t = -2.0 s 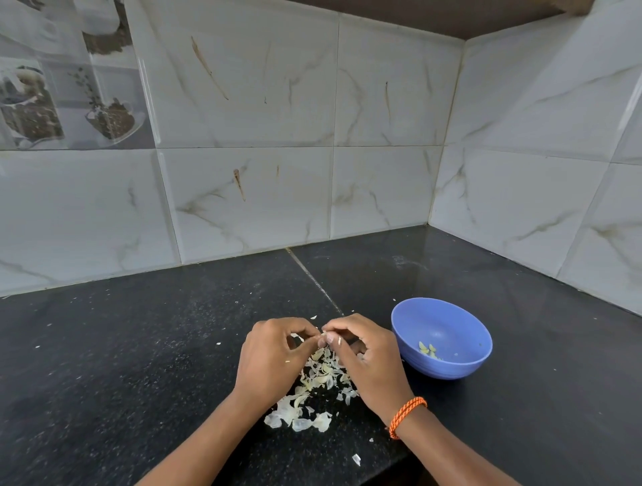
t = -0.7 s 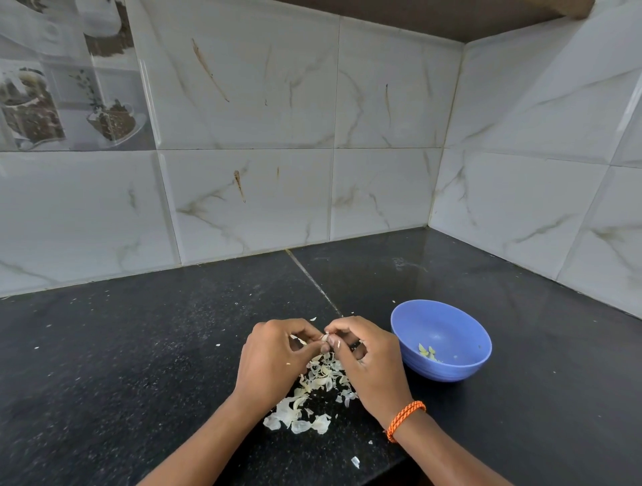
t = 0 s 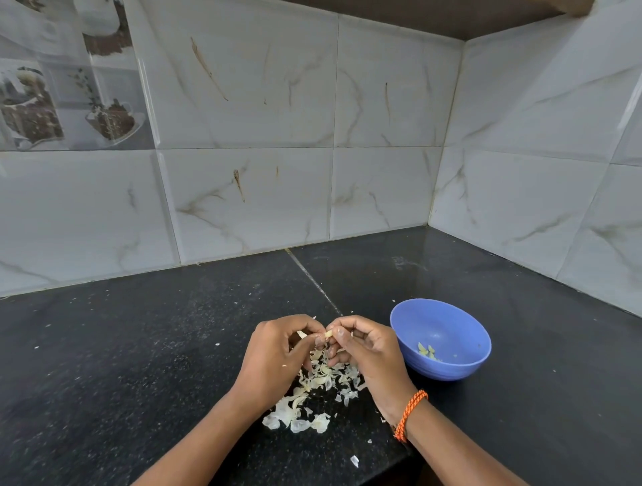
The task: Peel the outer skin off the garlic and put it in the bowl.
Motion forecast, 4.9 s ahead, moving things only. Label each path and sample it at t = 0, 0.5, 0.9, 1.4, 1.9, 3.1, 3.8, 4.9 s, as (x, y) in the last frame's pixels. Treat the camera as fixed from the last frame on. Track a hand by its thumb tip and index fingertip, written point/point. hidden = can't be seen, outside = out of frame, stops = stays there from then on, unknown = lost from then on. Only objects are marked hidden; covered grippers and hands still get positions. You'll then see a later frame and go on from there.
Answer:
right hand: (337, 328)/(329, 330) (334, 334)/(334, 327) (332, 334)/(322, 332) (338, 334)/(327, 320) (336, 338)/(328, 334) (331, 341)/(322, 329) (334, 338)/(326, 339) (338, 334)/(327, 320)

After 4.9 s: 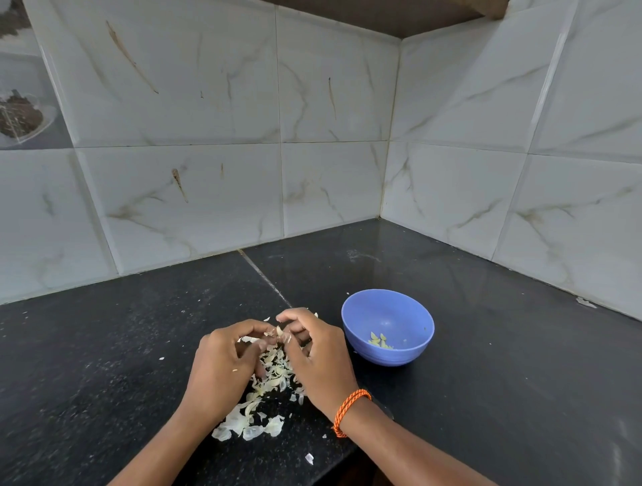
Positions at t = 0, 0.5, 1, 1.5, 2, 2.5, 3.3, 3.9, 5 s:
small garlic clove: (279, 332) (278, 333) (273, 337) (272, 342) (267, 345) (265, 346) (282, 326) (263, 344) (281, 332)
left hand: (262, 336)/(276, 334) (279, 339)/(278, 324) (276, 333)/(272, 340) (269, 344)/(272, 342) (263, 351)/(268, 343) (258, 356)/(267, 348) (287, 325)/(284, 333) (259, 355)/(265, 346) (279, 329)/(275, 341)
right hand: (289, 333)/(277, 320) (289, 330)/(273, 318) (279, 330)/(270, 320) (279, 333)/(267, 324) (277, 336)/(264, 333) (274, 338)/(261, 333) (289, 325)/(282, 318) (271, 340)/(269, 326) (290, 327)/(286, 319)

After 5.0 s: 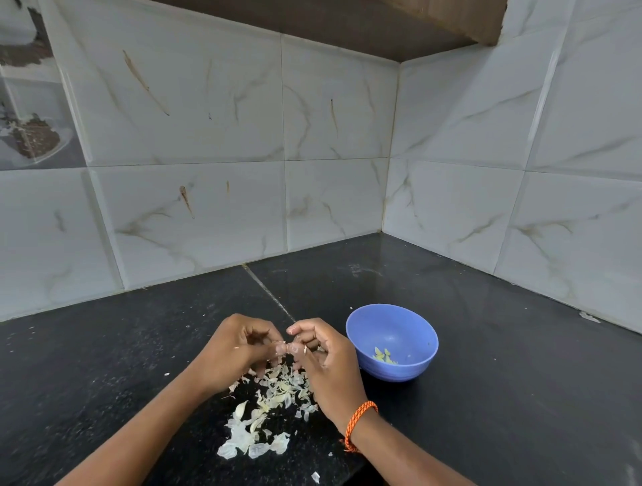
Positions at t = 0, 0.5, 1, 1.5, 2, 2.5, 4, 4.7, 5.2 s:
small garlic clove: (286, 347) (273, 360) (274, 368) (275, 369) (283, 351) (291, 348) (288, 334) hidden hidden
left hand: (284, 344)/(280, 356) (258, 351)/(253, 368) (258, 362)/(247, 373) (239, 374)/(259, 362) (271, 351)/(279, 351) (291, 347)/(284, 349) (287, 323)/(296, 330) (306, 313)/(316, 317) (230, 376)/(225, 374)
right hand: (295, 342)/(291, 334) (277, 363)/(275, 342) (274, 368)/(268, 347) (276, 368)/(267, 350) (290, 354)/(284, 335) (292, 345)/(296, 328) (293, 335)/(287, 332) (391, 319)/(374, 317) (229, 417)/(221, 418)

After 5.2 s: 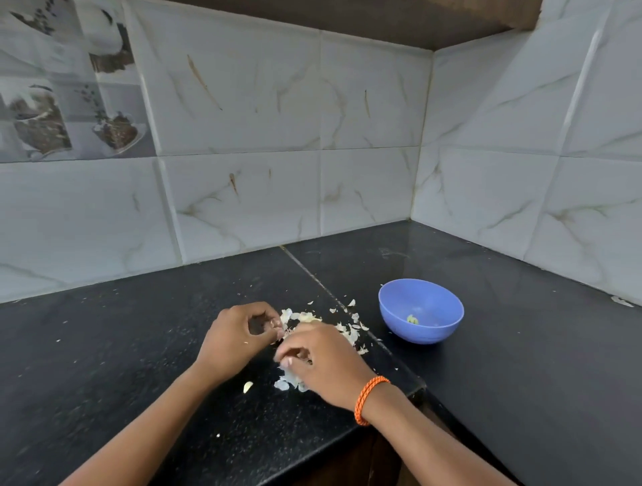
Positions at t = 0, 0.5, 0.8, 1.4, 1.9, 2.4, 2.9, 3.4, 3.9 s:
pale garlic clove: (248, 387) (248, 387) (268, 365) (306, 323) (290, 325) (294, 324) (297, 322) (301, 321) (302, 316)
left hand: (281, 329)/(278, 327) (276, 313)/(280, 318) (276, 312)/(281, 317) (307, 329)/(303, 330) (292, 326)/(292, 329) (272, 317)/(278, 303) (274, 317)/(282, 305) (302, 330)/(303, 327) (300, 321)/(304, 326)
right hand: (284, 357)/(277, 358) (261, 362)/(259, 365) (256, 370)/(255, 373) (316, 324)/(311, 326) (300, 326)/(296, 322) (304, 323)/(291, 328) (297, 335)/(286, 338) (307, 332)/(307, 322) (311, 321)/(308, 316)

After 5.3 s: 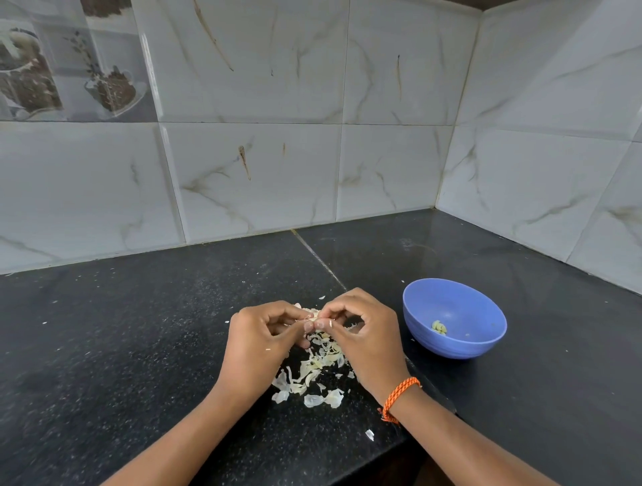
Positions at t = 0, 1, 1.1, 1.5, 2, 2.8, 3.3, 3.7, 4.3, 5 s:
left hand: (312, 320)/(312, 320) (305, 314)/(304, 307) (305, 314)/(304, 308) (305, 313)/(304, 309) (309, 320)/(308, 313) (308, 319)/(312, 314) (308, 327)/(302, 324) (274, 309)/(278, 305) (270, 308)/(283, 296) (312, 320)/(315, 321)
right hand: (316, 320)/(323, 320) (327, 314)/(318, 309) (323, 317)/(324, 312) (333, 304)/(325, 302) (317, 316)/(314, 314) (322, 313)/(314, 317) (314, 324)/(309, 316) (305, 333)/(296, 343) (295, 332)/(283, 334) (317, 319)/(325, 297)

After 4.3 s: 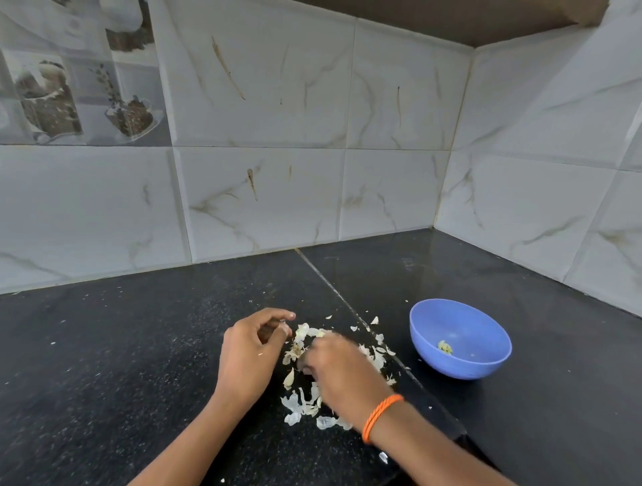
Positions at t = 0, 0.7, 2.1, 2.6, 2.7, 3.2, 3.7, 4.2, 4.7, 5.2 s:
left hand: (281, 328)/(294, 317) (324, 340)/(327, 342) (313, 343)/(315, 338) (314, 342)/(317, 337) (313, 342)/(319, 337) (315, 341)/(322, 334) (318, 338)/(322, 336) (318, 339)/(322, 345) (318, 337)/(320, 340) (320, 335)/(327, 340)
right hand: (307, 352)/(294, 354) (329, 340)/(337, 318) (317, 344)/(331, 323) (318, 344)/(328, 323) (318, 344)/(322, 327) (329, 335)/(325, 325) (331, 335)/(326, 327) (332, 334)/(327, 330) (336, 333)/(328, 326) (333, 338)/(328, 333)

